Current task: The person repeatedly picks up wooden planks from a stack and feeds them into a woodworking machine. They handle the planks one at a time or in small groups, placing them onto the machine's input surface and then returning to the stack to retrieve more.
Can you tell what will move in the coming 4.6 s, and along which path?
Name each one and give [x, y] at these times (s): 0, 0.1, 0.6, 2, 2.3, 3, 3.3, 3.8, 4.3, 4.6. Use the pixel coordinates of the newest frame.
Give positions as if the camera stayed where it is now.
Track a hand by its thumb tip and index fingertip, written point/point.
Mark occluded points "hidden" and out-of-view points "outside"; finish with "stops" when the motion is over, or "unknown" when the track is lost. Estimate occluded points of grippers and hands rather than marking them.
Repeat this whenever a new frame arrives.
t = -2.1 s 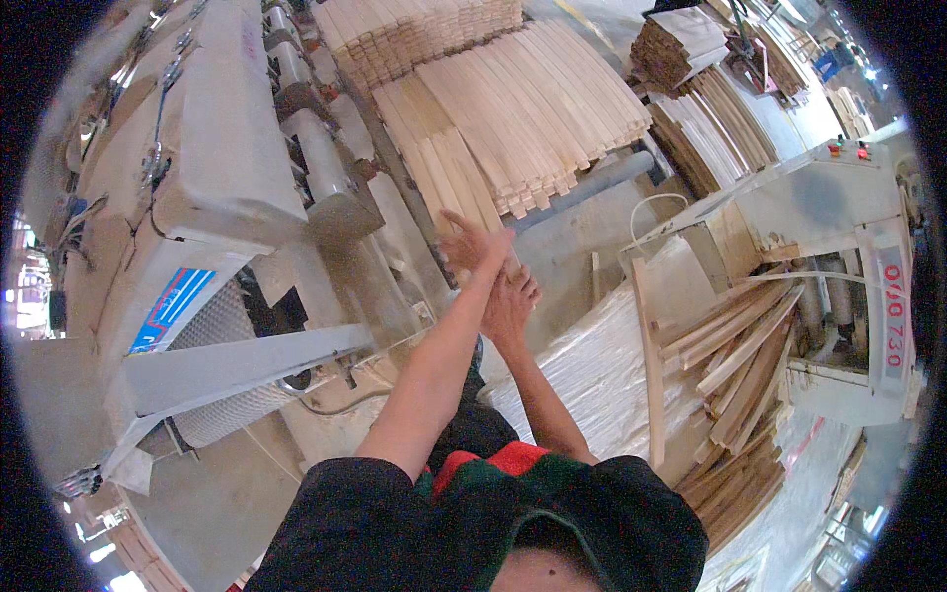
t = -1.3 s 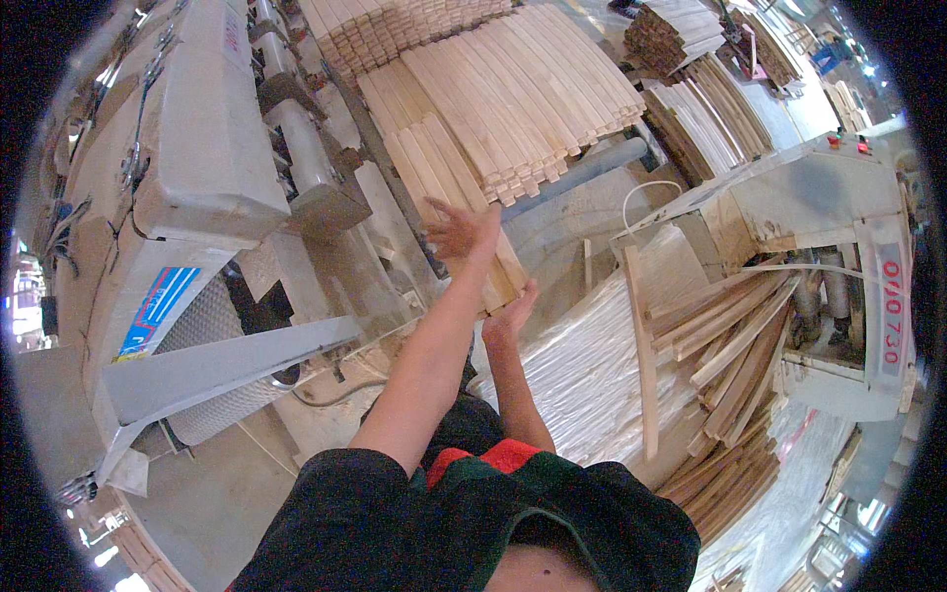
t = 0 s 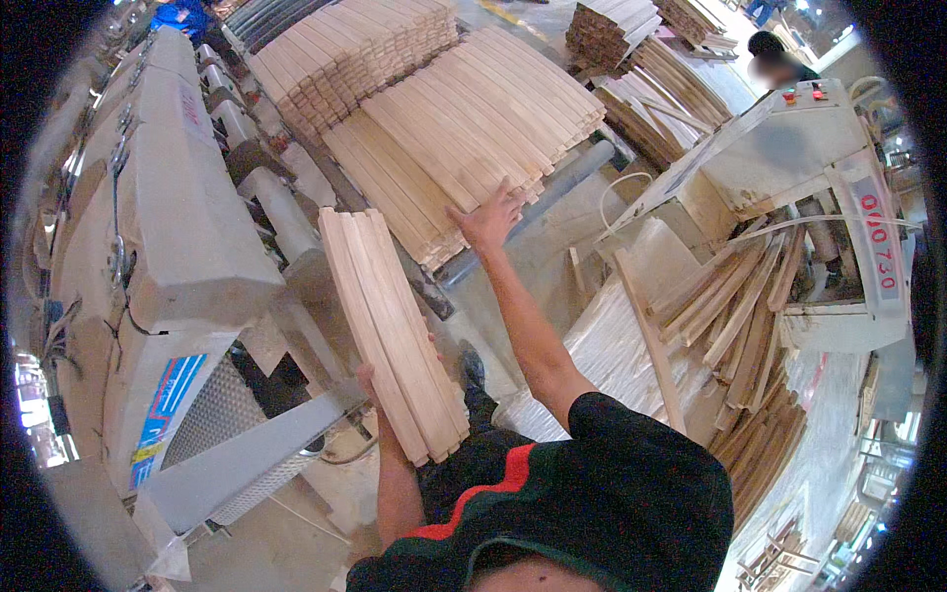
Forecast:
bundle of wooden planks: [388, 333] [387, 333] [381, 327] [429, 468] [421, 514] [353, 551] [308, 565] [283, 562] [279, 566] [273, 556]
small group of wooden planks: hidden hidden hidden hidden hidden hidden hidden hidden outside [258, 578]
left hand: [367, 368]/[411, 323] [368, 367]/[411, 323] [359, 369]/[401, 321] [411, 489]/[432, 470] [408, 531]/[427, 510] [373, 576]/[381, 547] [320, 581]/[326, 554] [294, 580]/[301, 555] [292, 586]/[284, 556] [285, 576]/[279, 548]
right hand: [451, 209]/[512, 180] [448, 210]/[508, 180] [448, 220]/[490, 175] [418, 541]/[461, 509] [412, 575]/[452, 542] outside/[395, 564] outside/[342, 565] outside/[301, 568] [308, 590]/[298, 557] [302, 556]/[296, 528]

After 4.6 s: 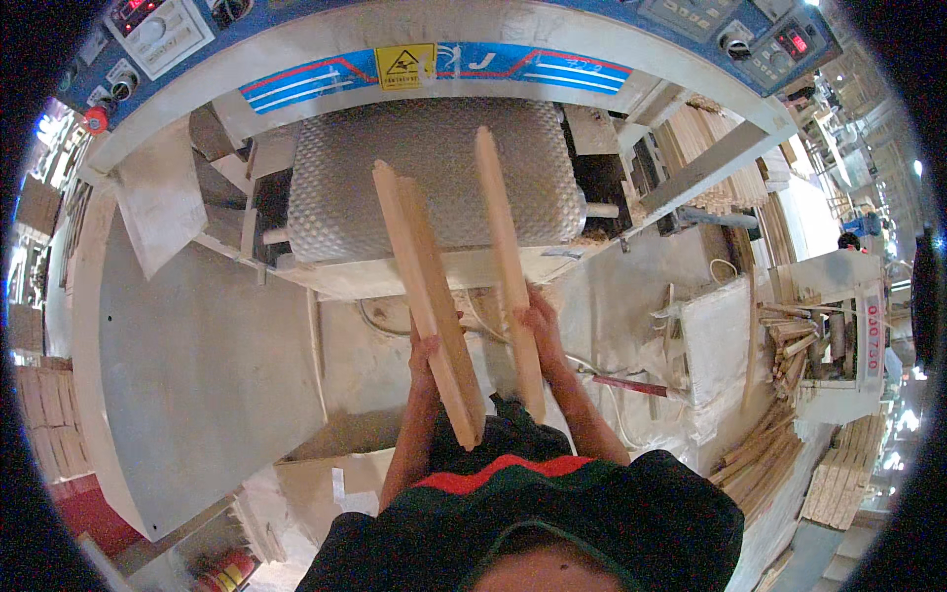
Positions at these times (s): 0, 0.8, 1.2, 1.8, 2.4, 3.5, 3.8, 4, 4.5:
bundle of wooden planks: [426, 303] [395, 305] [411, 322] [458, 296] [497, 292] [513, 257] [509, 246] [513, 241] [515, 222]
small group of wooden planks: [511, 269] [507, 183] [507, 161] [559, 135] stops
left hand: [431, 339]/[430, 304] [405, 352]/[417, 309] [425, 366]/[418, 321] [474, 341]/[442, 291] [535, 310]/[477, 275] [545, 279]/[497, 240] [539, 263]/[492, 226] [539, 258]/[493, 220] [511, 287]/[504, 282]
right hand: [511, 312]/[518, 279] [486, 197]/[531, 170] [482, 169]/[527, 142] [514, 363]/[514, 338] [521, 376]/[499, 381] [549, 313]/[508, 308] [545, 314]/[509, 308] [551, 306]/[518, 300] [542, 288]/[528, 283]

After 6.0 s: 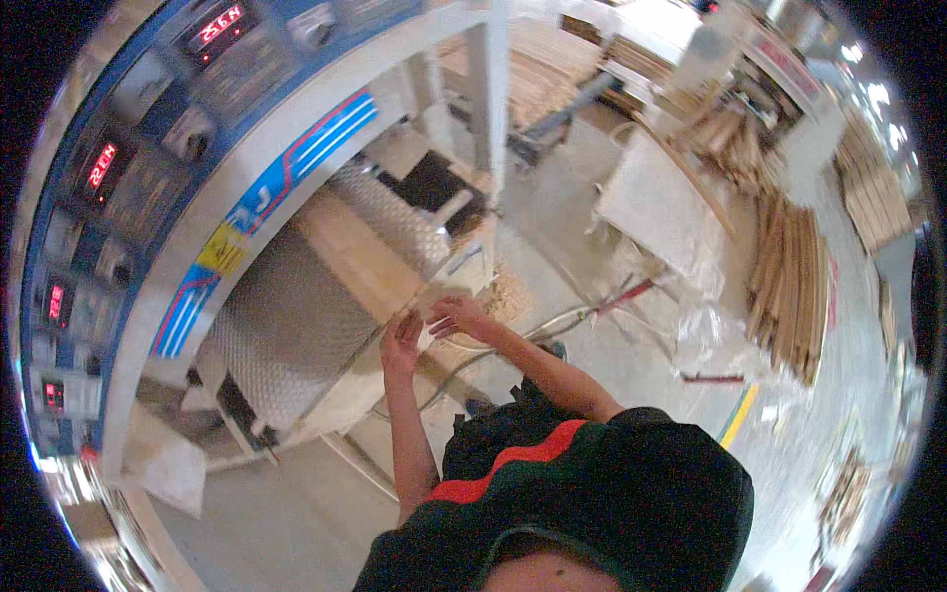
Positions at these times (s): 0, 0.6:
left hand: [394, 318]/[403, 311] [490, 317]/[483, 318]
right hand: [436, 304]/[430, 310] [550, 126]/[565, 117]

